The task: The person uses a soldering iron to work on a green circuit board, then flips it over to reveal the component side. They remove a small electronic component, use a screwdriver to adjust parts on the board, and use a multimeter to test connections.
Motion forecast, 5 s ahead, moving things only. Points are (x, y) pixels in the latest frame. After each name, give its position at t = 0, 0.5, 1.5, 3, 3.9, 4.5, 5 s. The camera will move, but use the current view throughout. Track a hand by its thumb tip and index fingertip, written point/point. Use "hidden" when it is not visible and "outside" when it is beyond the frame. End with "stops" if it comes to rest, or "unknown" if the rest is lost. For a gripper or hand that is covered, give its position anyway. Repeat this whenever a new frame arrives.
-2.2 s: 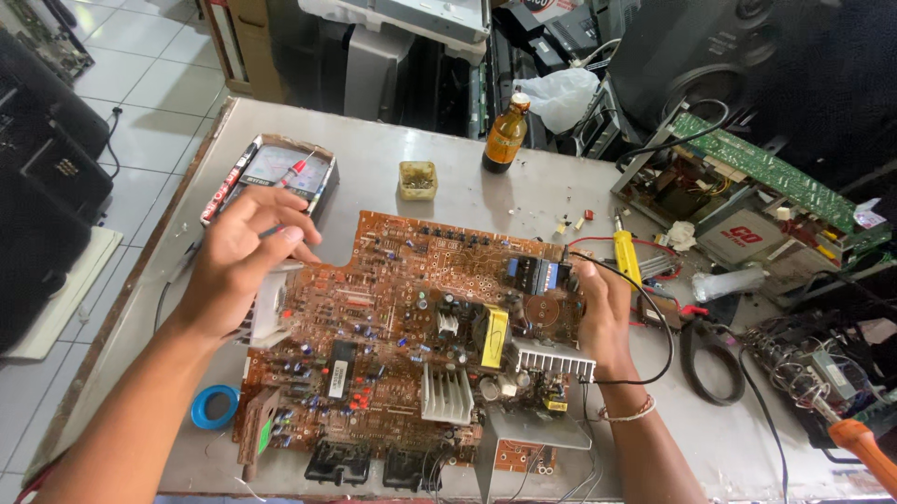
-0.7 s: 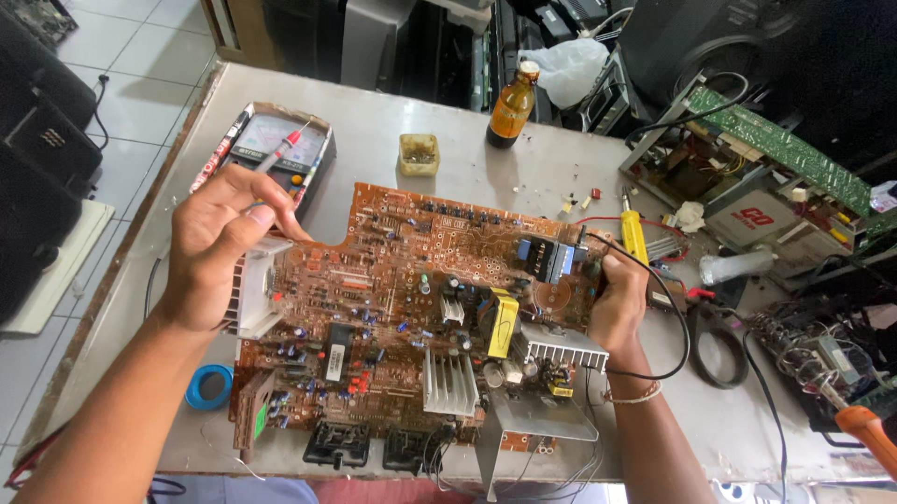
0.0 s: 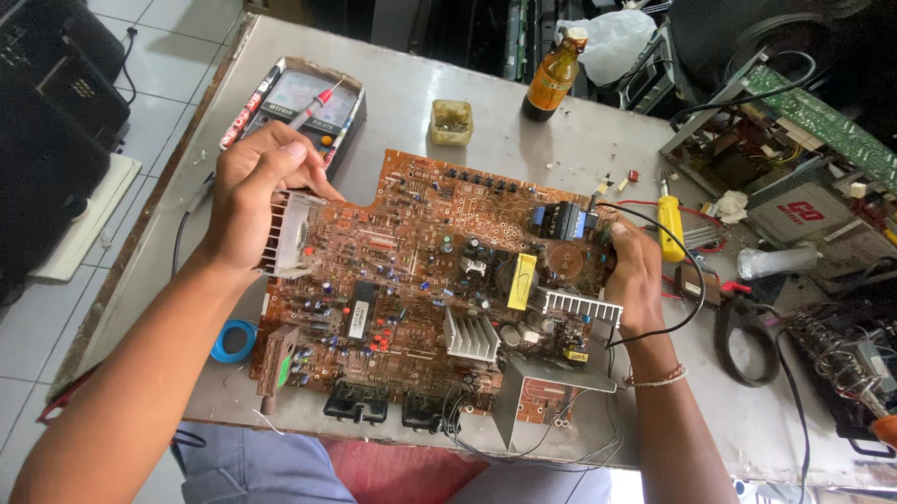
brown circuit board with heat sinks: (437, 294) (436, 296) (434, 293) (449, 290) (472, 279) (493, 235) (528, 235)
left hand: (303, 148)/(317, 164) (301, 149)/(320, 167) (292, 146)/(320, 185) (298, 152)/(335, 157) (345, 213)/(367, 173) (336, 194)/(356, 155) (250, 214)/(260, 216)
right hand: (613, 227)/(599, 254) (610, 230)/(587, 255) (616, 230)/(604, 263) (627, 235)/(621, 218) (659, 246)/(638, 211) (675, 230)/(665, 237) (710, 230)/(703, 203)

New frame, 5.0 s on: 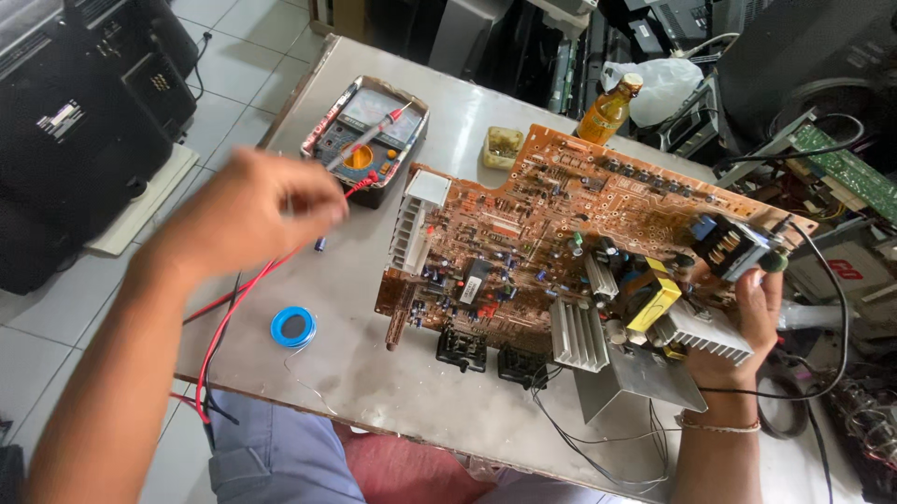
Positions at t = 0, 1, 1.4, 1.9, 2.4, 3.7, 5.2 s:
brown circuit board with heat sinks: (568, 259) (561, 261) (560, 259) (555, 262) (555, 264) (546, 280) (516, 312)
small blue capacitor: (321, 244) hidden hidden (313, 253) hidden (516, 199) (497, 200)
left hand: (328, 210)/(334, 213) (302, 243)/(310, 229) (296, 235)/(302, 234) (317, 266)/(314, 236) (302, 257)/(312, 253) (510, 215)/(516, 196) (506, 215)/(510, 206)
right hand: (749, 272)/(743, 247) (735, 270)/(728, 256) (736, 270)/(732, 248) (731, 269)/(737, 240) (729, 269)/(731, 246) (733, 294)/(739, 251) (700, 309)/(709, 275)

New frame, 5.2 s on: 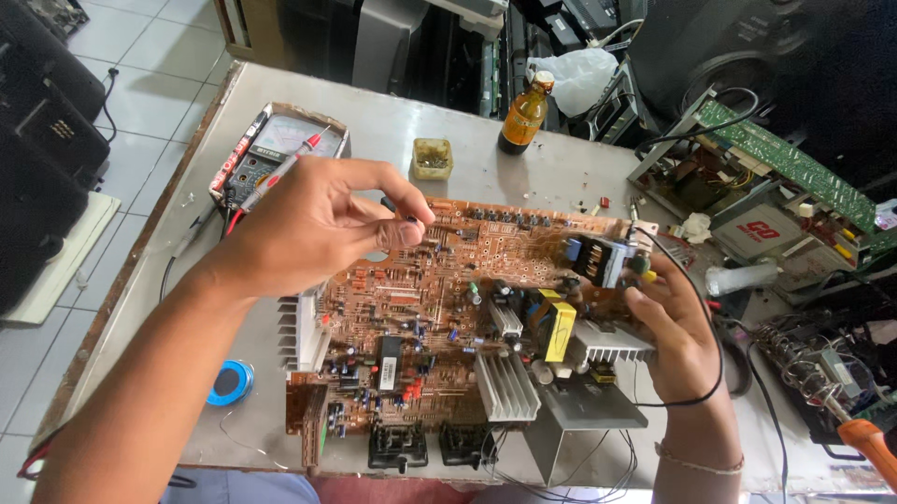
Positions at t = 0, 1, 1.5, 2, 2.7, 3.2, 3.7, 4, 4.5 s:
brown circuit board with heat sinks: (462, 325) (443, 381) stops
small blue capacitor: (412, 223) (440, 259) (460, 256) (468, 248) (461, 260) (453, 267) (452, 271) (454, 267) (459, 255)
left hand: (423, 236)/(428, 226) (441, 253)/(444, 242) (462, 263)/(458, 253) (454, 252)/(463, 249) (445, 255)/(451, 259) (445, 261)/(440, 269) (447, 258)/(432, 276) (446, 258)/(441, 271) (453, 262)/(455, 240)
right hand: (635, 294)/(640, 258) (522, 290)/(524, 264) (462, 275)/(464, 254) (467, 262)/(467, 244) (464, 275)/(466, 257) (457, 284)/(459, 266) (456, 286)/(460, 274) (457, 282)/(462, 271) (463, 278)/(471, 261)

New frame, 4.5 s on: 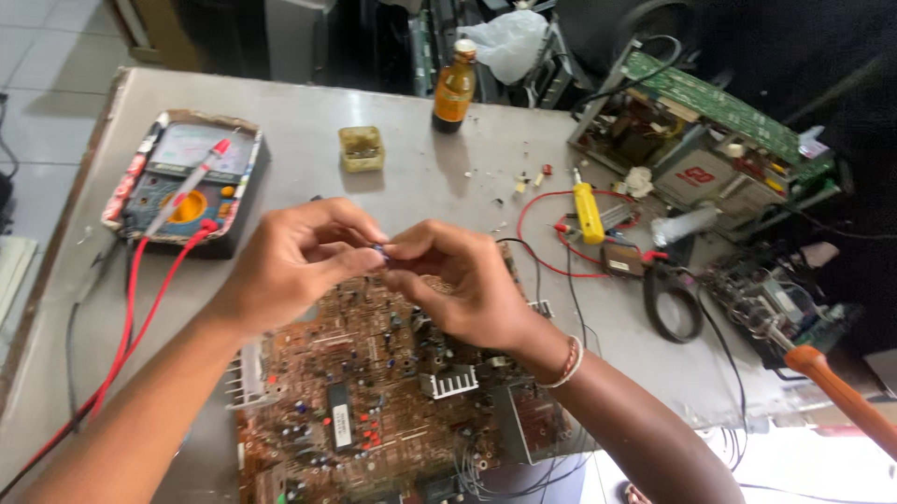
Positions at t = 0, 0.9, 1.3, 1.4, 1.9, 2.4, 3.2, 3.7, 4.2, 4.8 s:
small blue capacitor: (383, 252) (367, 239) (366, 238) (369, 240) (383, 252) (397, 268) (399, 270) hidden hidden hidden
yellow-handled screwdriver: (587, 210) (578, 198) (615, 189) (610, 178) (581, 211) (541, 256) (537, 264) (400, 256) (349, 260) (354, 264)
left hand: (378, 260)/(376, 236) (361, 251)/(364, 225) (357, 243)/(370, 239) (359, 243)/(372, 240) (373, 265)/(384, 249) (388, 276)/(399, 260) (391, 273)/(404, 253) (333, 216)/(354, 244) (373, 242)/(362, 258) (396, 249)/(367, 264)
right hand: (389, 277)/(395, 257) (573, 207)/(591, 194) (622, 168)/(600, 172) (609, 163)/(596, 157) (440, 245)/(426, 248) (423, 262)/(440, 278) (420, 271)/(432, 287) (462, 189)/(448, 195) (411, 238)/(407, 237) (427, 231)/(427, 238)

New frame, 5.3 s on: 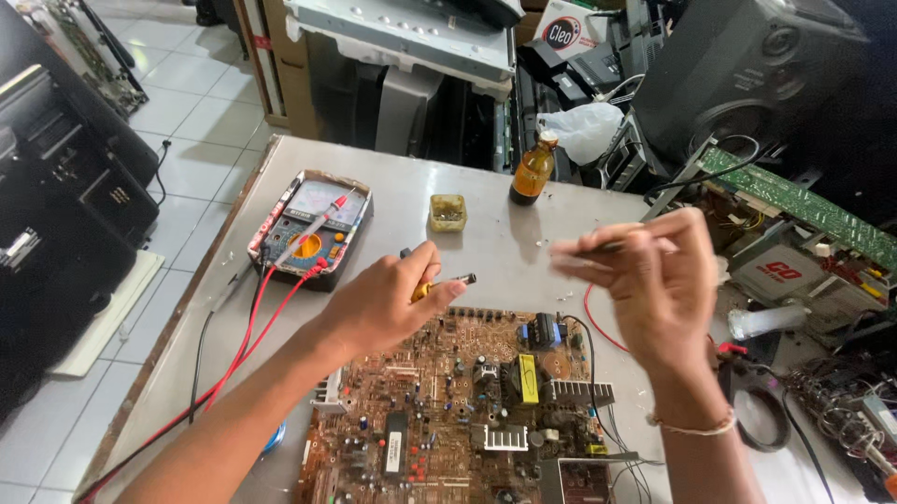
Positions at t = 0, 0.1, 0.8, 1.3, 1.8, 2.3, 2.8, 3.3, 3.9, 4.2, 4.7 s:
brown circuit board with heat sinks: (455, 420) (455, 420) (455, 420) (455, 420) (455, 420) (455, 420) (455, 420) (455, 420) (455, 420) (455, 420) (455, 378)
small blue capacitor: hidden hidden hidden hidden hidden hidden hidden hidden (462, 319) (458, 312) (442, 299)
yellow-handled screwdriver: (423, 291) (423, 295) (433, 305) (438, 311) (445, 322) (448, 311) (473, 311) (513, 320) (568, 332) (629, 375) (588, 471)
left hand: (459, 291)/(426, 297) (461, 295)/(428, 298) (471, 308)/(432, 301) (470, 318)/(434, 304) (483, 329)/(451, 320) (485, 322)/(448, 308) (467, 306)/(457, 305) (448, 288)/(487, 294) (481, 341)/(468, 317) (477, 330)/(471, 305) (453, 310)/(446, 297)
right hand: (632, 236)/(629, 247) (585, 251)/(572, 249) (509, 303)/(498, 299) (498, 314)/(504, 290) (489, 323)/(494, 323) (497, 306)/(499, 308) (518, 286)/(503, 290) (574, 290)/(541, 288) (492, 325)/(480, 319) (485, 441)/(505, 401) (464, 472)/(444, 452)

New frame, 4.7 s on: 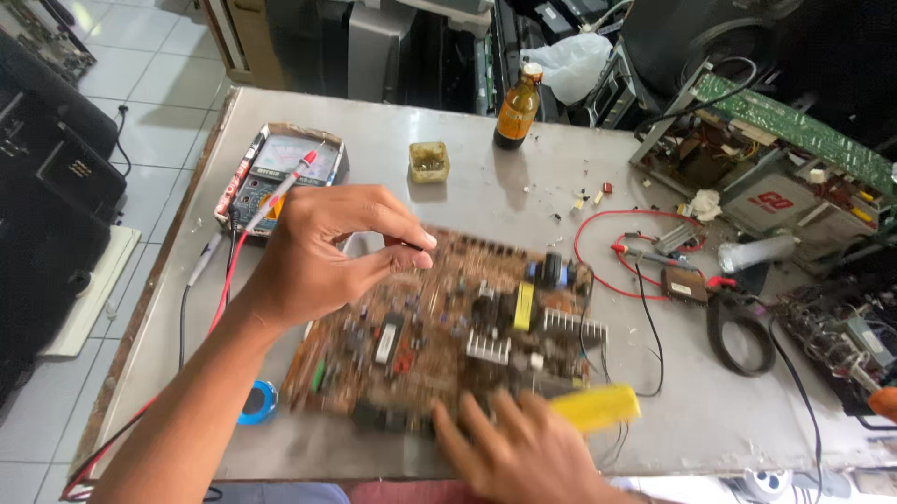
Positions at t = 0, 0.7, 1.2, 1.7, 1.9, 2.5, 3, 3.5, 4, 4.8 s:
brown circuit board with heat sinks: (446, 333) (467, 275) stops
small blue capacitor: (425, 252) (429, 369) (424, 382) stops
yellow-handled screwdriver: (582, 412) (560, 385) (491, 413) (521, 475) (520, 477) (517, 459) (510, 448) (502, 461) (495, 471) (509, 451)
left hand: (437, 264)/(428, 250) (426, 382)/(438, 368) (418, 377)/(429, 383) (423, 385)/(420, 387) (422, 385)/(422, 387) (416, 385)/(417, 394) (414, 382)/(409, 391) (414, 383)/(415, 391) (416, 381)/(411, 392) (413, 380)/(408, 388)
right hand: (460, 422)/(439, 405) (593, 420)/(559, 366) (492, 426)/(500, 373) (533, 453)/(525, 443) (550, 482)/(507, 439) (452, 439)/(446, 439) (447, 416)/(456, 418) (444, 420)/(457, 430) (440, 430)/(449, 435) (446, 413)/(466, 428)

